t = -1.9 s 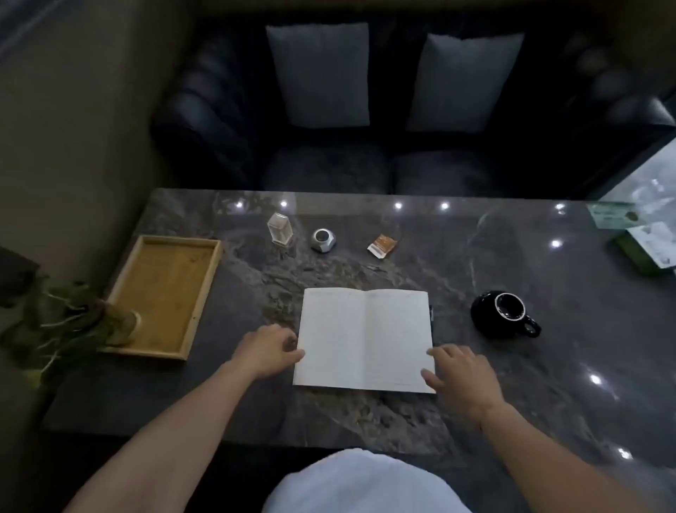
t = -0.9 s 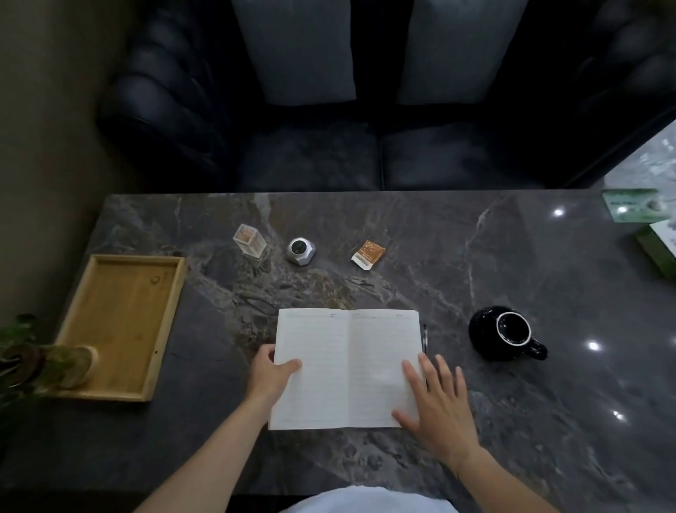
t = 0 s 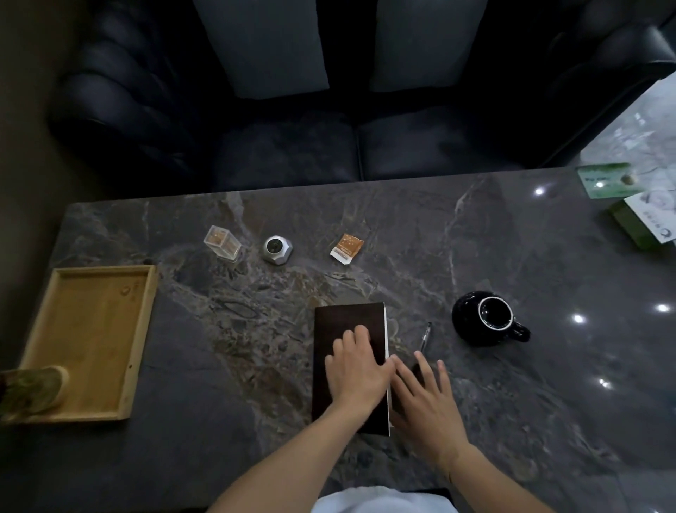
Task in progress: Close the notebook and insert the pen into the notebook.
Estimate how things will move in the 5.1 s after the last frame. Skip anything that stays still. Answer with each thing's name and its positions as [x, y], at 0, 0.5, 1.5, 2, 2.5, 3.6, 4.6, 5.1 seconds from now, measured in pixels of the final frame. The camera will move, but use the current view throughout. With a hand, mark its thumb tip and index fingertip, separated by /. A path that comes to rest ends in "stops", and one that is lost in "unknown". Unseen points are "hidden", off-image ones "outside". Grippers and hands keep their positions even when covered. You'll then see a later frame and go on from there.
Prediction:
dark brown notebook: [350, 367] [352, 365] [355, 365] [358, 368] [358, 373] [356, 378] [346, 386] [360, 369]
black pen: [423, 347] [423, 347] [423, 347] [423, 347] [420, 365] [368, 334] [338, 317] [327, 311]
left hand: [392, 354]/[369, 341] [390, 355]/[373, 337] [346, 365]/[340, 332] [341, 379]/[340, 343] [341, 387]/[338, 349] [344, 385]/[347, 354] [338, 383]/[348, 350] [349, 377]/[357, 346]
right hand: [392, 417]/[392, 374] [405, 408]/[404, 374] [373, 371]/[393, 319] [408, 338]/[402, 343] [415, 356]/[421, 355] [359, 344]/[365, 344] [322, 357]/[321, 344] [382, 365]/[406, 313]

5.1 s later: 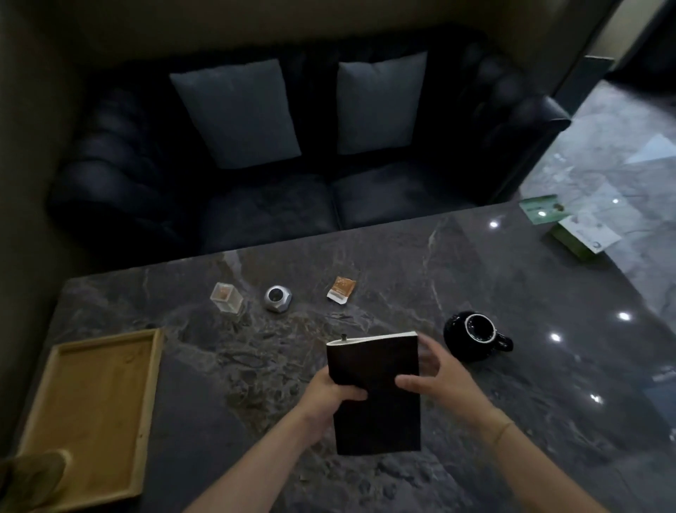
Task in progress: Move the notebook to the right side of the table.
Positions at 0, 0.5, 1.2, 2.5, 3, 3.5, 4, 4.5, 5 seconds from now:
dark brown notebook: [375, 393] [464, 421] outside [644, 373] [636, 340] [638, 331] [637, 330] [646, 326] [661, 323]
left hand: [366, 404]/[368, 375] [453, 415]/[453, 396] outside/[673, 503] [630, 367]/[611, 344] [627, 340]/[609, 323] [633, 326]/[601, 314] [630, 330]/[591, 312] [610, 351]/[578, 343] [581, 373]/[551, 363]
right hand: [395, 384]/[407, 337] [502, 431]/[497, 411] outside outside/[673, 355] [667, 336]/[652, 316] [662, 324]/[655, 306] [667, 325]/[661, 304] [672, 321]/[675, 294] [668, 333]/[648, 317]

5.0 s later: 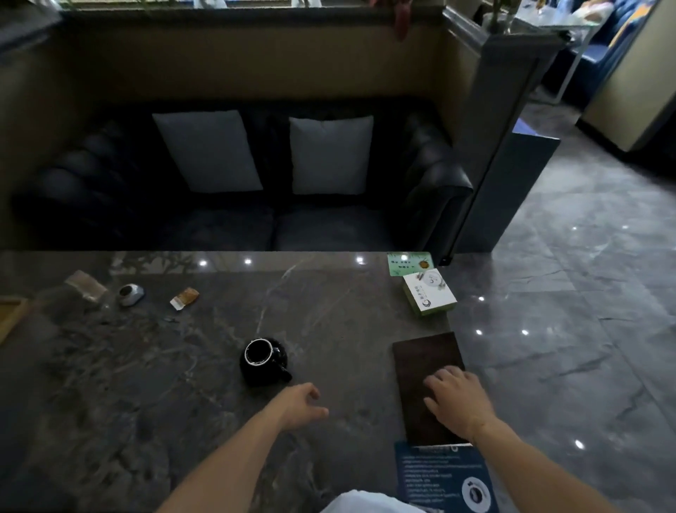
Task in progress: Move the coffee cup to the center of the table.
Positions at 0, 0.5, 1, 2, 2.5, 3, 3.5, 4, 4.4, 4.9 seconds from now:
black coffee cup with white interior: [263, 361] [263, 361] [263, 361] [263, 361] [262, 360] [263, 361] [253, 338] [262, 334] stops
left hand: [326, 413]/[316, 401] [273, 464]/[259, 450] [234, 480]/[225, 463] [258, 397]/[263, 387] [294, 368]/[297, 363] [291, 376]/[288, 379] [277, 342]/[279, 339] [247, 323]/[232, 331] [239, 330]/[224, 338] [238, 336]/[226, 344]
right hand: [424, 394]/[423, 377] [375, 417]/[370, 402] [337, 418]/[332, 405] [303, 445]/[324, 396] [296, 441]/[324, 374] [287, 435]/[319, 363] [272, 427]/[312, 355] [269, 429]/[309, 355] [270, 416]/[312, 363] [282, 401]/[315, 366]

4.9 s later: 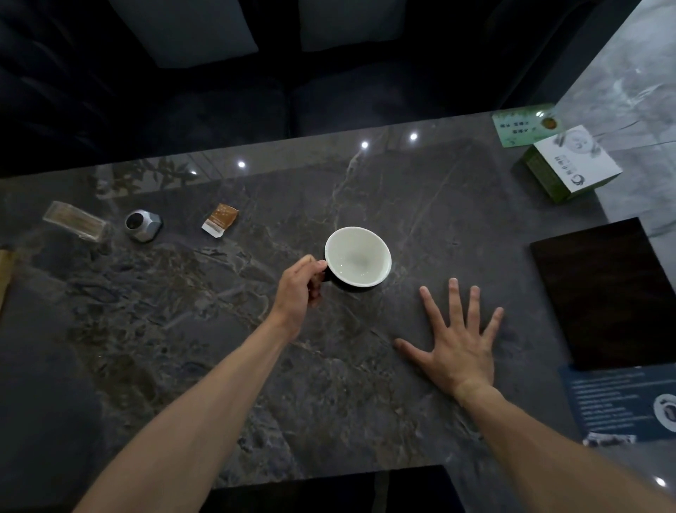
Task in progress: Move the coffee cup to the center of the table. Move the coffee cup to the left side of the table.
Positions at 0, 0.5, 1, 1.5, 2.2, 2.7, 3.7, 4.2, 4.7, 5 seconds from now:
black coffee cup with white interior: [357, 258] [354, 266] [350, 267] [350, 267] [350, 267] [349, 267] [127, 431] outside outside outside
left hand: [322, 265]/[312, 279] [318, 275]/[309, 287] [312, 275]/[306, 282] [312, 273]/[317, 280] [308, 286]/[308, 273] [308, 284]/[307, 277] [72, 497]/[60, 481] outside outside outside
right hand: [399, 337]/[430, 288] [399, 336]/[430, 287] [399, 336]/[429, 287] [399, 335]/[430, 286] [367, 310]/[377, 242] [358, 301]/[363, 239] [151, 505]/[95, 397] outside outside outside

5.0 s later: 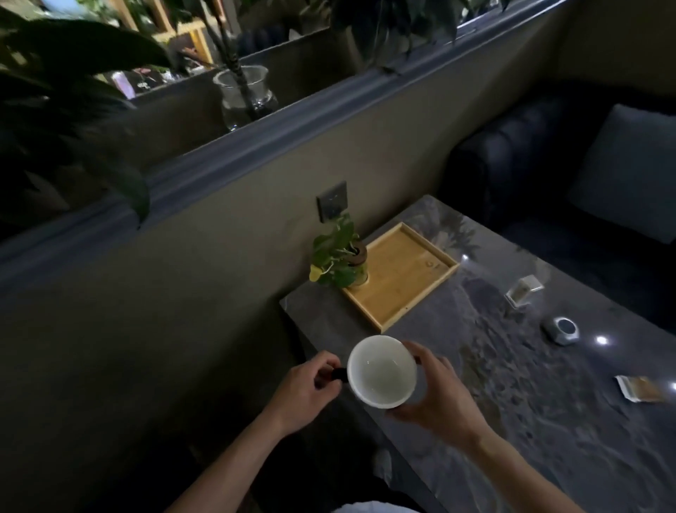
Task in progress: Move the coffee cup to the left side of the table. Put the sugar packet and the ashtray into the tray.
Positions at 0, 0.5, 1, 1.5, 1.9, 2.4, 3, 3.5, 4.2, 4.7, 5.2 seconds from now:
black coffee cup with white interior: [381, 372] [396, 361] [389, 362] [378, 360] [377, 357] [378, 359] [379, 358] [382, 352] stops
left hand: [342, 380]/[342, 368] [357, 358]/[361, 347] [357, 344]/[364, 337] [353, 339]/[360, 333] [353, 338]/[360, 331] [354, 337]/[360, 331] [357, 335]/[364, 331] [397, 320]/[398, 319] [468, 300]/[477, 293] [499, 298]/[519, 279] [511, 305]/[530, 294]
right hand: [388, 412]/[400, 340] [392, 390]/[419, 336] [371, 377]/[417, 349] [357, 367]/[408, 352] [356, 363]/[406, 349] [358, 366]/[407, 350] [372, 377]/[413, 361] [451, 407]/[464, 399] [568, 381]/[581, 377] [556, 344]/[592, 328] [549, 336]/[581, 329]

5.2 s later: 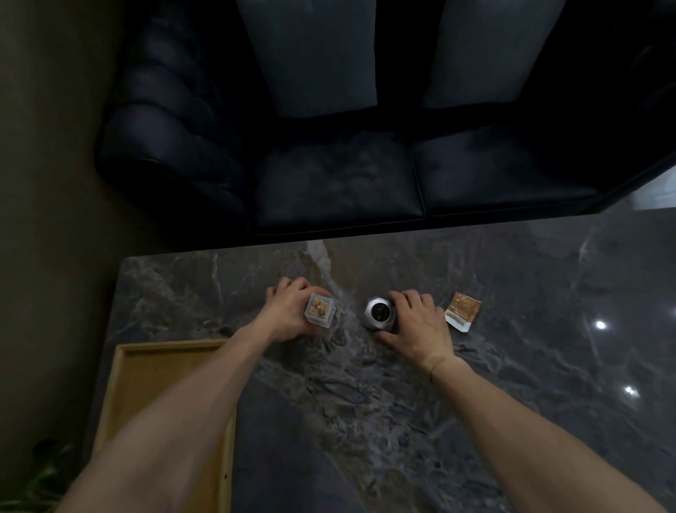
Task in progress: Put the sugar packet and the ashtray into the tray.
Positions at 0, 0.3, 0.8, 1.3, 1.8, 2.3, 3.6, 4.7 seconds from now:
clear plastic toothpick box: [321, 311] [321, 310] [317, 315] [297, 366] [219, 390] [118, 383] [101, 401] [100, 374]
small faceted silver ashtray: [380, 313] [380, 313] [377, 332] [376, 363] [314, 386] [211, 401] [172, 392] [164, 370]
left hand: [322, 330]/[328, 295] [325, 330]/[324, 301] [325, 334]/[312, 312] [317, 389]/[293, 374] [235, 413]/[217, 384] [139, 400]/[127, 370] [124, 413]/[105, 366] [111, 384]/[103, 363]
right hand: [376, 333]/[390, 295] [375, 331]/[387, 298] [371, 351]/[386, 321] [374, 388]/[385, 354] [310, 413]/[322, 369] [209, 426]/[225, 381] [181, 416]/[184, 373] [176, 385]/[179, 362]

